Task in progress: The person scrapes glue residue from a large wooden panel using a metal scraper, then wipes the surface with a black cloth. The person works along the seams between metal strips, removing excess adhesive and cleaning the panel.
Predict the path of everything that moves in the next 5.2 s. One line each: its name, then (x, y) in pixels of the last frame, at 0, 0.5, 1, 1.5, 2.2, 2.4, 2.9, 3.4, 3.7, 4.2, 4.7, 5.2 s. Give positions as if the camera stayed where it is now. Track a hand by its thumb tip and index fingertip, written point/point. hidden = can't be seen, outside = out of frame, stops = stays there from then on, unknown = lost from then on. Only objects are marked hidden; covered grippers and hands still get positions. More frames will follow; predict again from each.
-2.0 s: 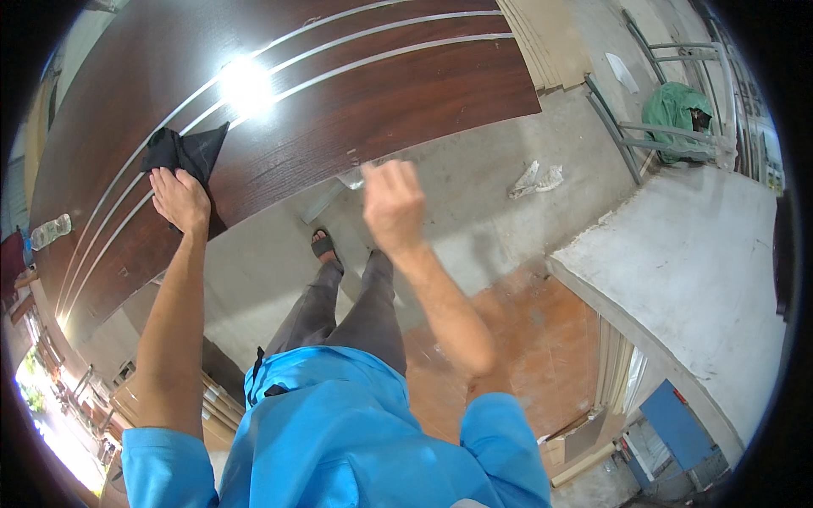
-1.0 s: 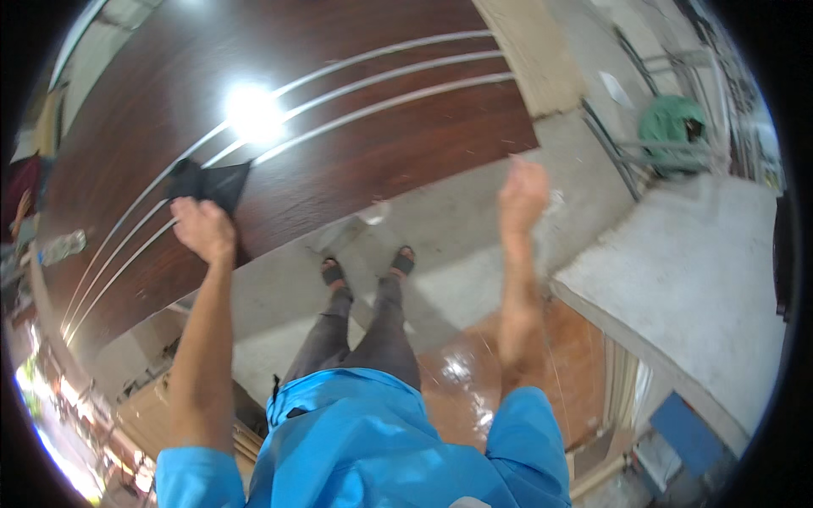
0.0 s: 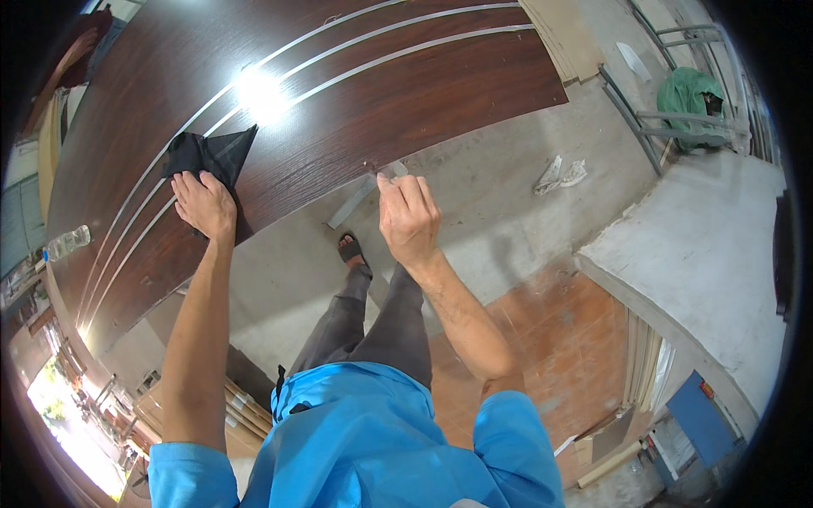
small metal scraper: (372, 169) (390, 150) (502, 118) (512, 109) (361, 167) (428, 137) (440, 127) (410, 139) (388, 152) (418, 143) (421, 146) (334, 191)
black cloth: (211, 157) (208, 156) (206, 158) (209, 157) (169, 197) stops
left hand: (202, 172)/(184, 171) (200, 169)/(181, 169) (197, 170)/(178, 169) (201, 171)/(181, 169) (163, 215)/(147, 210) stops
right hand: (396, 182)/(391, 173) (399, 168)/(396, 160) (499, 136)/(498, 129) (510, 123)/(510, 116) (383, 186)/(376, 174) (433, 157)/(429, 143) (433, 145)/(430, 136) (416, 149)/(415, 142) (394, 164)/(393, 156) (421, 161)/(419, 152) (420, 168)/(423, 162) (345, 198)/(343, 195)

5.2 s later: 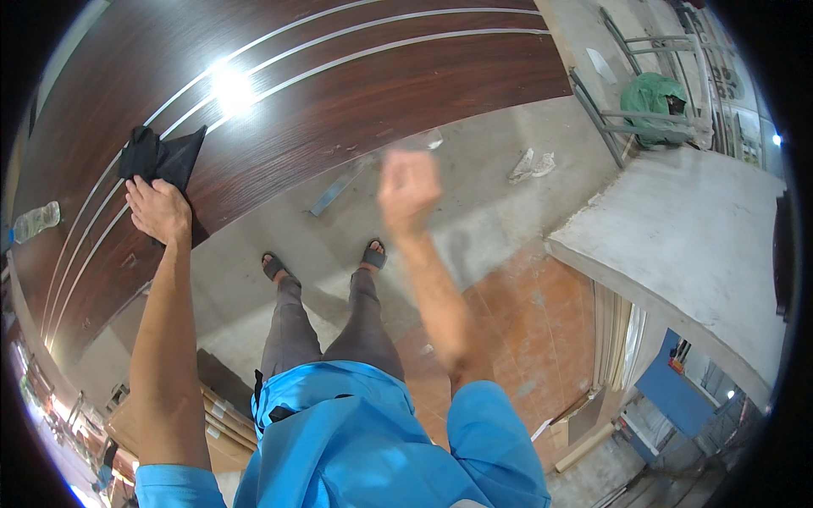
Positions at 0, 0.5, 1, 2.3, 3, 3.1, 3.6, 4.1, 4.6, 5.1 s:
small metal scraper: (381, 149) (495, 103) (522, 93) (336, 157) (267, 206) (258, 208) (403, 128) (368, 145) (306, 179) (260, 192)
black cloth: (161, 159) (162, 160) hidden (170, 157) (172, 161) (170, 160) (167, 158) (170, 156) (172, 156) (158, 208)
right hand: (392, 156)/(390, 153) (491, 120)/(490, 120) (521, 107)/(520, 102) (347, 176)/(340, 168) (308, 191)/(307, 188) (295, 200)/(295, 197) (407, 153)/(406, 151) (368, 161)/(368, 158) (311, 194)/(311, 189) (276, 206)/(272, 195)

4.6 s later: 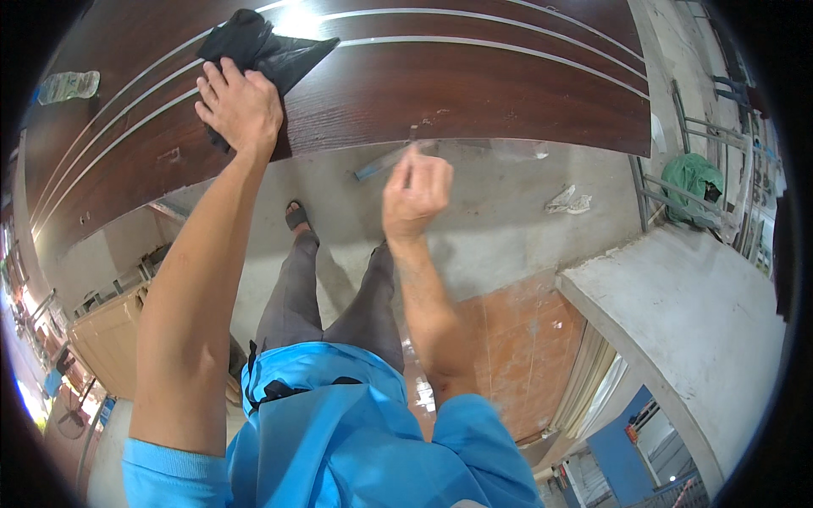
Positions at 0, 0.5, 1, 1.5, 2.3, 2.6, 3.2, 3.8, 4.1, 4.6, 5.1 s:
small metal scraper: (414, 137) (363, 131) (353, 133) (377, 132) (520, 139) (310, 146) (491, 131) (419, 128) (282, 152) (265, 150) (179, 186)
black cloth: (263, 60) (223, 110) (162, 117) (159, 116) (156, 117) (156, 117) (156, 115) (159, 117) (162, 120) stops
left hand: (249, 71)/(223, 57) (195, 115)/(185, 83) (146, 135)/(132, 121) (143, 136)/(129, 122) (142, 135)/(127, 121) (140, 134)/(126, 121) (141, 134)/(127, 121) (144, 134)/(130, 121) (146, 135)/(130, 120) (162, 124)/(143, 108) unknown
right hand: (413, 154)/(416, 149) (375, 151)/(376, 139) (365, 155)/(360, 142) (379, 153)/(379, 144) (496, 144)/(498, 143) (339, 158)/(337, 157) (478, 147)/(481, 148) (409, 142)/(409, 139) (297, 170)/(294, 161) (273, 173)/(270, 163) (202, 187)/(197, 180)

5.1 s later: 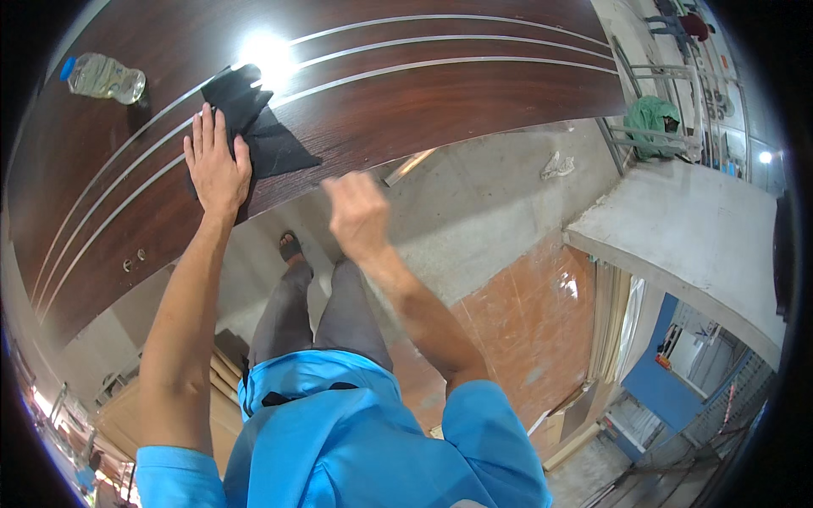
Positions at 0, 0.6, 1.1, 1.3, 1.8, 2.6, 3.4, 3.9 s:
small metal scraper: (318, 183) (415, 143) (430, 141) (536, 122) (461, 128) (429, 138) (400, 144) (367, 164)
right hand: (351, 180)/(345, 173) (438, 151)/(436, 145) (448, 154)/(449, 149) (523, 132)/(524, 128) (448, 150)/(450, 143) (419, 157)/(420, 147) (400, 164)/(398, 158) (377, 180)/(375, 171)

